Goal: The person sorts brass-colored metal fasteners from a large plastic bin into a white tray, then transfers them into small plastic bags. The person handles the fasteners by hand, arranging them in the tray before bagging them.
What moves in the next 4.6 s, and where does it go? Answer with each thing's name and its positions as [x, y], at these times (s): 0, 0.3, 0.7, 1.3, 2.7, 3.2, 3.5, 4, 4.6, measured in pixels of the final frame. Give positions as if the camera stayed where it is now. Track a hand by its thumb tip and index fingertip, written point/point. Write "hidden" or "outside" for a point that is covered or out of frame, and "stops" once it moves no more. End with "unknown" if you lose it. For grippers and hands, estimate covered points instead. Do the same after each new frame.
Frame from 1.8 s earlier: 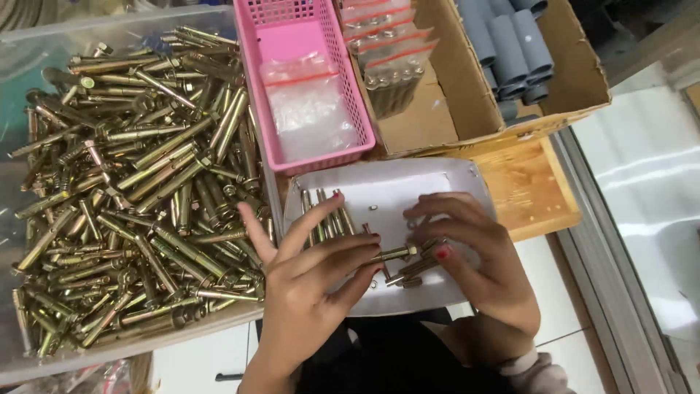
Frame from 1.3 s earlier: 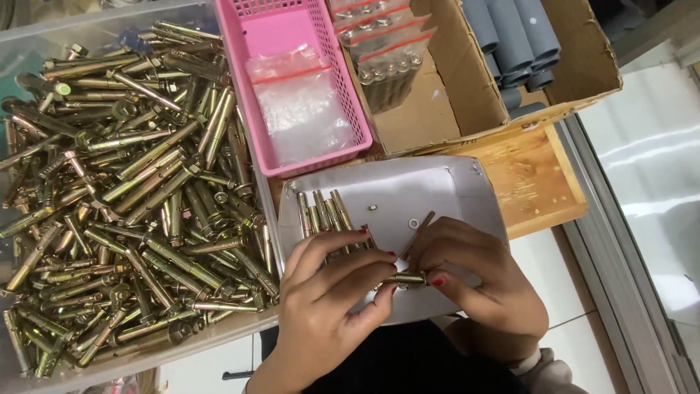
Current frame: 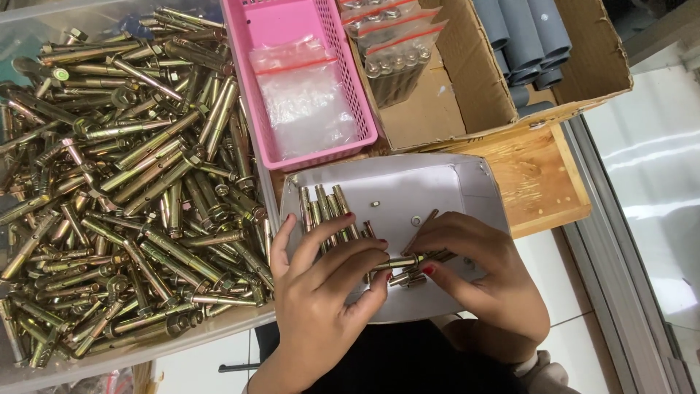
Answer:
right hand: [423, 263]/[414, 255] [424, 274]/[417, 249] [421, 268]/[422, 256] [421, 272]/[413, 253] [426, 269]/[418, 247] [423, 270]/[413, 230] [415, 282]/[404, 233] [419, 276]/[406, 236] [428, 266]/[409, 252]

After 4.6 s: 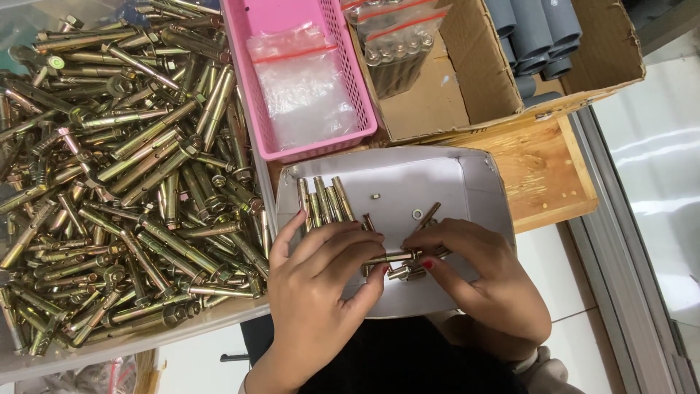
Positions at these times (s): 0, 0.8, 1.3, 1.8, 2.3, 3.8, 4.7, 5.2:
brass-colored sleeve anchor bolt: [392, 258] [395, 261] [392, 261] [391, 263] [397, 271] [411, 249] [408, 259] [412, 262]
left hand: [381, 258]/[381, 256] [385, 261]/[384, 258] [382, 262]/[381, 257] [381, 264]/[382, 259] [389, 270]/[386, 264] [365, 262]/[370, 259] [380, 262]/[377, 262] [384, 264]/[379, 266]
right hand: [427, 259]/[408, 246] [421, 260]/[439, 272] [409, 268]/[431, 274] [415, 272]/[416, 262] [410, 274]/[405, 267] [445, 245]/[443, 242] [440, 255]/[433, 252] [447, 262]/[444, 252]

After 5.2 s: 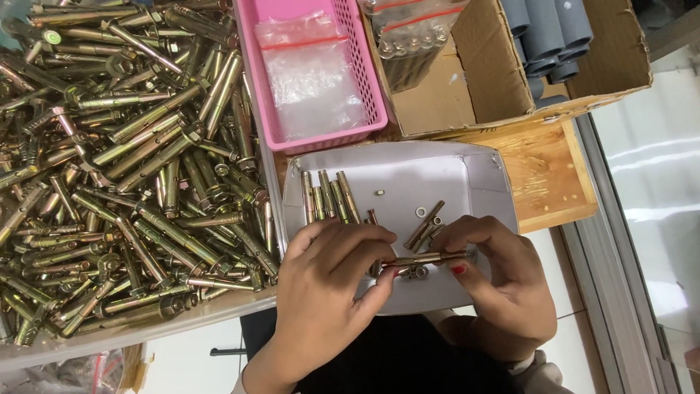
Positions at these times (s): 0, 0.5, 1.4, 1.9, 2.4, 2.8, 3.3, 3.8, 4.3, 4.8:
brass-colored sleeve anchor bolt: [422, 259] [419, 260] [398, 262] [391, 259] [387, 235] [392, 239] stops
left hand: [394, 260]/[389, 263] [392, 265]/[385, 265] [393, 260]/[388, 263] [393, 258]/[386, 260] [382, 254]/[388, 248] [351, 265]/[376, 249] [348, 267]/[374, 245] [348, 269]/[376, 249] [349, 269]/[375, 249] [373, 259]/[383, 237]
right hand: [456, 261]/[452, 251] [450, 260]/[429, 255] [424, 267]/[408, 253] [416, 262]/[403, 249] [461, 236]/[448, 197] [476, 234]/[441, 215] [440, 245]/[412, 196] [446, 242]/[416, 198] [428, 249]/[397, 215] [409, 255]/[389, 216]

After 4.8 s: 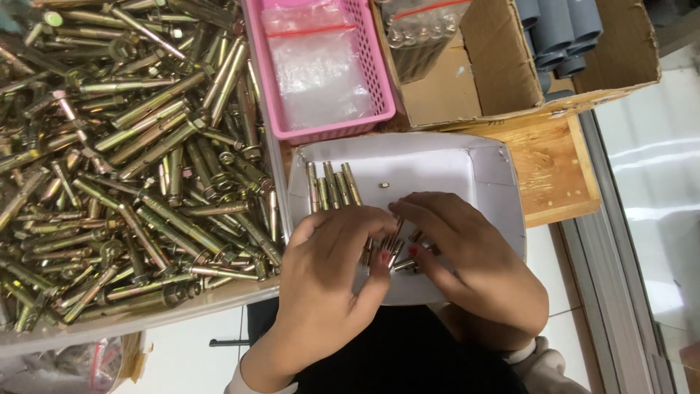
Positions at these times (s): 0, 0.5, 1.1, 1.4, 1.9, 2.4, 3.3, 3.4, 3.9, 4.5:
brass-colored sleeve anchor bolt: hidden hidden hidden hidden [130, 280] [309, 362] [419, 249] stops
left hand: [379, 251]/[389, 229] [181, 268]/[187, 260] outside [98, 293]/[112, 261] [135, 282]/[134, 279] [313, 382]/[286, 362] [405, 249]/[408, 247] [404, 253]/[411, 248] [407, 259]/[409, 256] [404, 257]/[405, 254]
right hand: [414, 248]/[394, 209] [340, 375]/[311, 311] [155, 331]/[97, 327] [152, 301]/[134, 290] [140, 312]/[121, 278] [351, 370]/[329, 315] [456, 242]/[445, 248] [448, 243]/[438, 245] [450, 242]/[434, 246] [450, 248]/[454, 203]

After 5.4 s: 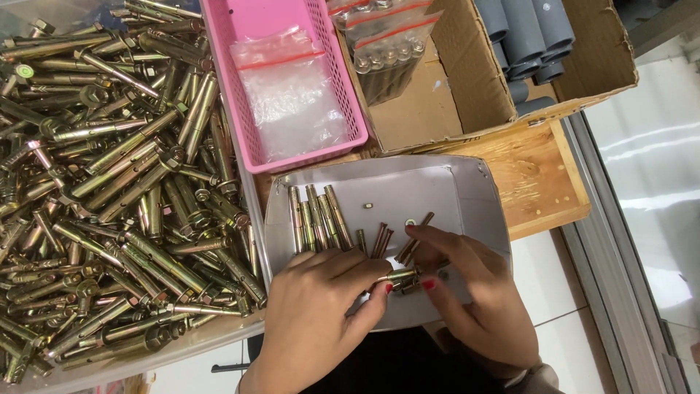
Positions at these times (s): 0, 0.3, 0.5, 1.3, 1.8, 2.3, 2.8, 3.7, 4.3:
brass-colored sleeve anchor bolt: [395, 277] [395, 275] [395, 275] [399, 279] [403, 277] [395, 281] [398, 277] [410, 262] [395, 273]
left hand: [382, 280]/[377, 285] [382, 280]/[383, 280] [383, 280]/[381, 280] [386, 283]/[386, 281] [382, 285]/[378, 288] [380, 287]/[376, 291] [380, 286]/[375, 288] [374, 274]/[372, 265] [377, 276]/[380, 272]
right hand: [426, 274]/[413, 229] [420, 283]/[414, 235] [403, 289]/[407, 235] [416, 281]/[408, 269] [415, 278]/[410, 268] [431, 283]/[419, 276] [420, 279]/[410, 260] [442, 259]/[431, 255] [429, 279]/[412, 263]

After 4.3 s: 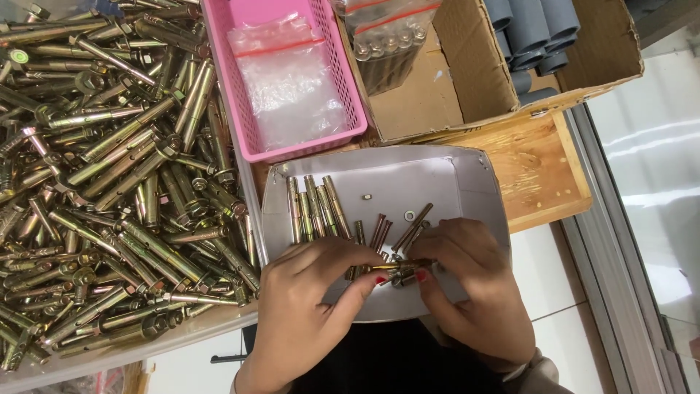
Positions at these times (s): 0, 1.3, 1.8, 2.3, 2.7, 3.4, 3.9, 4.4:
brass-colored sleeve anchor bolt: hidden hidden hidden [132, 314] [132, 314] [132, 314] [111, 320] [102, 326]
left hand: [374, 268]/[377, 264] [351, 295]/[360, 280] [38, 361]/[55, 320] [88, 340]/[107, 302] [80, 339]/[110, 321] [79, 342]/[120, 312] [91, 343]/[90, 321] [82, 347]/[84, 331]
right hand: [427, 272]/[410, 256] [436, 263]/[432, 254] [171, 363]/[149, 341] [166, 322]/[144, 306] [167, 326]/[160, 305] [119, 314]/[133, 311] [121, 331]/[128, 311] [109, 332]/[88, 311]

